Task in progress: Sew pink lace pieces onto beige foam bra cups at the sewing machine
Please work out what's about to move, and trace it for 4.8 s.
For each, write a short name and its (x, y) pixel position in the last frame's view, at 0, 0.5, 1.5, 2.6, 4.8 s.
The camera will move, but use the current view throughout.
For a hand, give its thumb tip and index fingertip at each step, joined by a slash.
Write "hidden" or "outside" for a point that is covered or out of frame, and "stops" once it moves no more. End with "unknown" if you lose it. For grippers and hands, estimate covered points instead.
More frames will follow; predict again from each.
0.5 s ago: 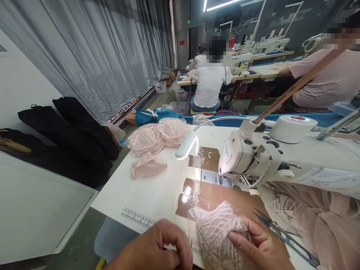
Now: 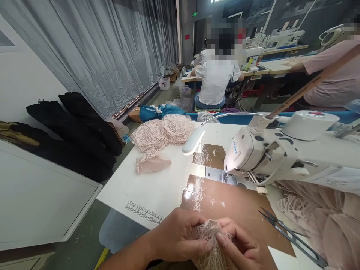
beige foam bra cup with pink lace: (211, 246) (211, 250) (198, 207) (208, 196) (184, 191)
beige foam bra cup with pink lace: (152, 163) (152, 163) (152, 163) (152, 163) (154, 218)
left hand: (210, 253)/(211, 238) (213, 236)/(207, 239) (197, 185)/(187, 191) (224, 191)/(227, 192) (154, 185)/(159, 190)

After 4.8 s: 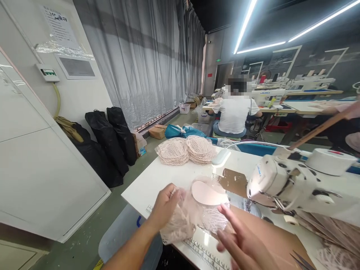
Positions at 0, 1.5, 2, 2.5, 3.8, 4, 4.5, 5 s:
beige foam bra cup with pink lace: (208, 202) (213, 202) (180, 185) stops
beige foam bra cup with pink lace: (178, 221) hidden hidden outside outside outside outside outside
left hand: (181, 190)/(183, 197) (219, 228)/(221, 234) (202, 242)/(206, 204) (216, 266)/outside outside (206, 246)/(224, 255) outside outside

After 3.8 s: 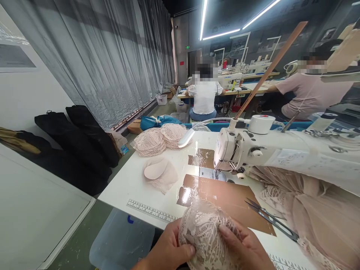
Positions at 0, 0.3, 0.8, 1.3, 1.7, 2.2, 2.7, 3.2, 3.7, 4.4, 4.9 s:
beige foam bra cup with pink lace: (206, 235) (214, 234) (212, 230) (203, 241) (203, 235) (212, 219) (196, 193) (198, 175) (199, 182) (199, 175) (199, 175)
left hand: (199, 246)/(204, 234) (179, 218)/(195, 219) (188, 242)/(186, 241) (208, 250)/(203, 237) (209, 216)/(206, 220) (213, 204)/(210, 212) (184, 167)/(179, 176) (223, 188)/(222, 196) (214, 183)/(217, 184) (215, 178)/(216, 178) (203, 182)/(211, 176)
right hand: (224, 220)/(210, 214) (228, 219)/(217, 216) (229, 221)/(225, 222) (209, 225)/(212, 241) (209, 215)/(214, 230) (214, 202)/(217, 213) (236, 188)/(231, 192) (225, 188)/(217, 188) (234, 196)/(216, 186) (233, 194)/(216, 183) (230, 192)/(217, 184)

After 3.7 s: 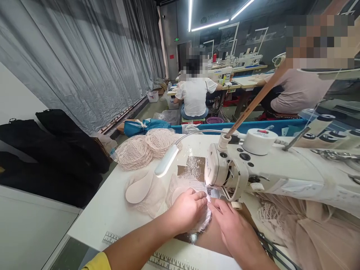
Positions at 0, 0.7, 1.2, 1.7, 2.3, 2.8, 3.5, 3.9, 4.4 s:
beige foam bra cup with pink lace: (188, 201) (188, 192) (189, 191) (198, 246) (196, 240) (201, 238) (194, 217) (189, 213) (189, 214)
left hand: (205, 205)/(209, 204) (206, 198)/(208, 196) (193, 201)/(202, 193) (197, 207)/(205, 201) (186, 188)/(187, 189) (208, 220)/(211, 207) (199, 213)/(209, 203) (200, 218)/(200, 221) (200, 223)/(206, 223)
right hand: (228, 218)/(208, 203) (227, 215)/(208, 199) (224, 213)/(209, 202) (224, 220)/(206, 212) (222, 220)/(207, 218) (225, 216)/(209, 205) (223, 211)/(211, 204) (231, 216)/(220, 211) (234, 249)/(212, 232)

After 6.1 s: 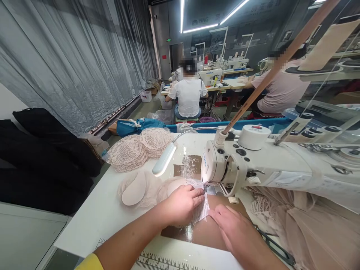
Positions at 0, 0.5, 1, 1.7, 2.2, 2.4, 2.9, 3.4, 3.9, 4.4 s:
beige foam bra cup with pink lace: (186, 200) (182, 187) (181, 181) (188, 213) (188, 213) (188, 211) (187, 201) (187, 193) (186, 190) (186, 188)
left hand: (195, 211)/(205, 199) (198, 202)/(206, 198) (196, 196)/(204, 191) (194, 200)/(188, 202) (198, 210)/(206, 201) (198, 209)/(206, 198) (196, 207)/(206, 196) (198, 204)/(207, 197) (201, 205)/(204, 195) (196, 205)/(206, 198)
right hand: (225, 221)/(212, 222) (221, 209)/(205, 200) (218, 204)/(204, 194) (218, 204)/(206, 197) (217, 206)/(204, 199) (217, 205)/(205, 197) (218, 204)/(206, 195) (216, 205)/(205, 196) (217, 202)/(206, 193) (219, 206)/(205, 195)

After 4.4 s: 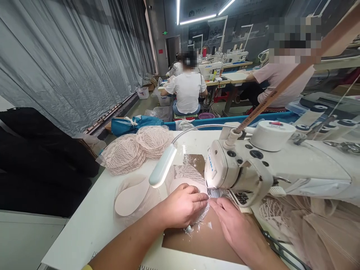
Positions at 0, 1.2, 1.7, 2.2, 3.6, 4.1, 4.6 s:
beige foam bra cup with pink lace: (136, 200) (136, 200) (136, 200) (136, 200) (116, 219) outside (206, 255)
beige foam bra cup with pink lace: (188, 191) (187, 190) (187, 190) (186, 188) (169, 176) stops
left hand: (200, 211)/(211, 203) (206, 213)/(208, 207) (206, 210)/(209, 203) (204, 210)/(209, 205) (123, 192)/(119, 190) (165, 256)/(160, 242) (194, 198)/(198, 196)
right hand: (225, 211)/(208, 199) (225, 215)/(207, 204) (227, 210)/(211, 198) (227, 216)/(209, 204) (221, 210)/(210, 202) (222, 211)/(214, 206) (217, 223)/(220, 235)

